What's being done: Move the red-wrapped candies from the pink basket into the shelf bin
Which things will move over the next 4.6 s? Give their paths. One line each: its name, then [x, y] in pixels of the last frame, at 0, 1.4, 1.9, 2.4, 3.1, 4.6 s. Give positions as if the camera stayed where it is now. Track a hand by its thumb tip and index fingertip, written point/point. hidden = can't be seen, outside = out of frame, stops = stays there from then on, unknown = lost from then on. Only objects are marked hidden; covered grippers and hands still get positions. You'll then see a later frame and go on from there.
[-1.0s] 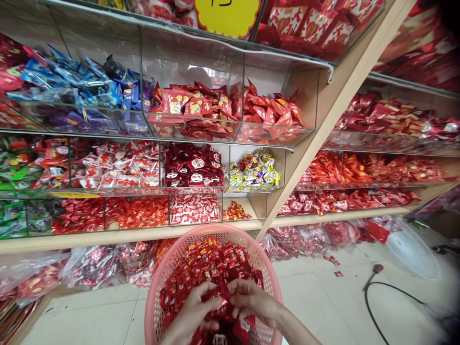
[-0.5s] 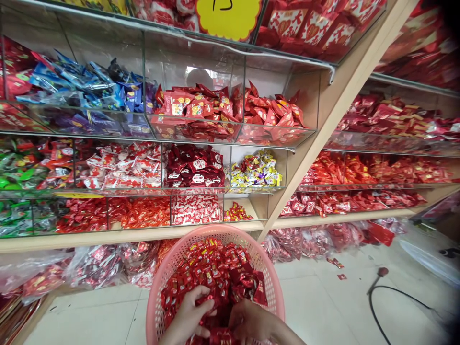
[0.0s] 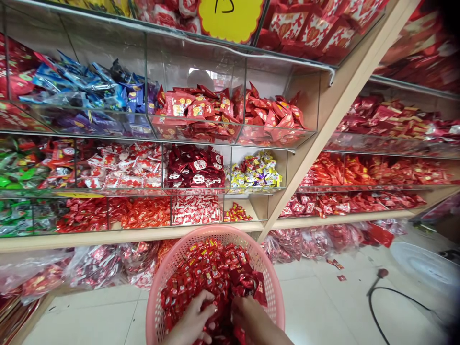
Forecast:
handful of dark red candy packets: hidden hidden [205, 174] [207, 179] [218, 196] hidden
right hand: [240, 316]/[234, 314] [198, 175]/[210, 174] [191, 183]/[208, 172] [200, 183]/[209, 178] [214, 207]/[216, 197] [221, 301]/[218, 278]

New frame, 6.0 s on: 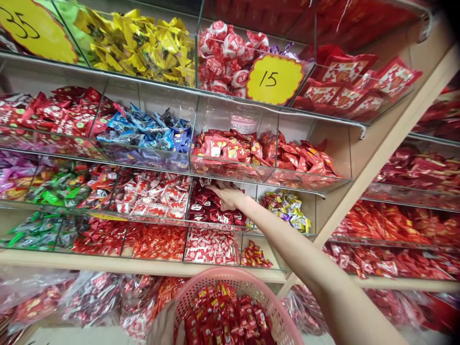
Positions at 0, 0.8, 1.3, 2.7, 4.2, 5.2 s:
large handful of dark red candy packets: [216, 198] [218, 200] [219, 200] [246, 276] outside outside
right hand: [222, 210]/[207, 187] [219, 207]/[215, 195] [220, 203]/[210, 199] [247, 273]/[251, 260] outside outside

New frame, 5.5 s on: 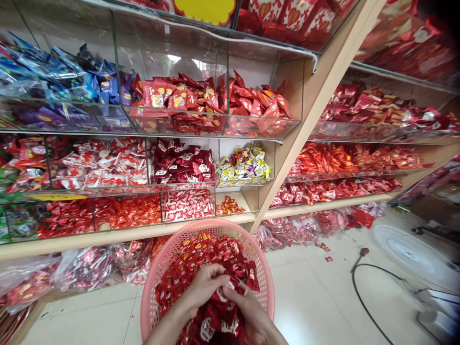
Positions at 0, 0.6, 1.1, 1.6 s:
large handful of dark red candy packets: [230, 302] [243, 297] [239, 292] [229, 280]
left hand: [232, 275]/[231, 280] [222, 269]/[219, 270] [231, 274]/[234, 280] [219, 268]/[223, 268]
right hand: [225, 286]/[222, 277] [247, 273]/[242, 268] [243, 269]/[239, 264] [241, 255]/[239, 249]

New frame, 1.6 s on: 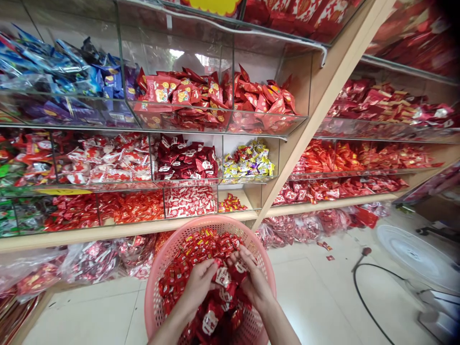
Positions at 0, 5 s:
large handful of dark red candy packets: [231, 276] [220, 231]
left hand: [221, 264]/[225, 264] [211, 210]/[225, 192]
right hand: [243, 252]/[241, 246] [231, 227]/[220, 224]

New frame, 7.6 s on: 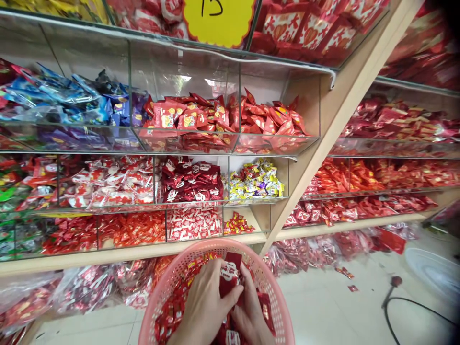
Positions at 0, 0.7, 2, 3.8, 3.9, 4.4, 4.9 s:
large handful of dark red candy packets: [230, 275] [227, 283] outside outside outside outside outside
left hand: [236, 283]/[229, 271] [226, 274]/[222, 265] outside outside/[207, 318] outside/[207, 318] outside/[218, 326] outside/[224, 342]
right hand: [239, 265]/[229, 262] [238, 269]/[234, 256] [285, 282]/[279, 264] unknown

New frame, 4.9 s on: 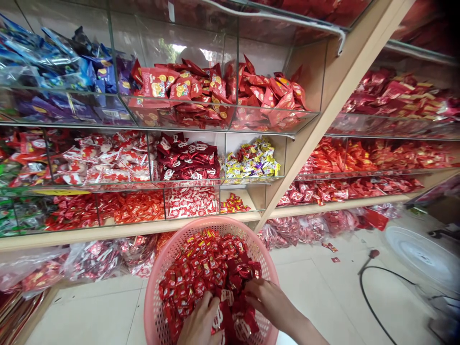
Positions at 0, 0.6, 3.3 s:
large handful of dark red candy packets: [226, 314] [235, 306] hidden
left hand: [217, 332]/[219, 299] [256, 338]/[252, 307] [174, 156]/[171, 150]

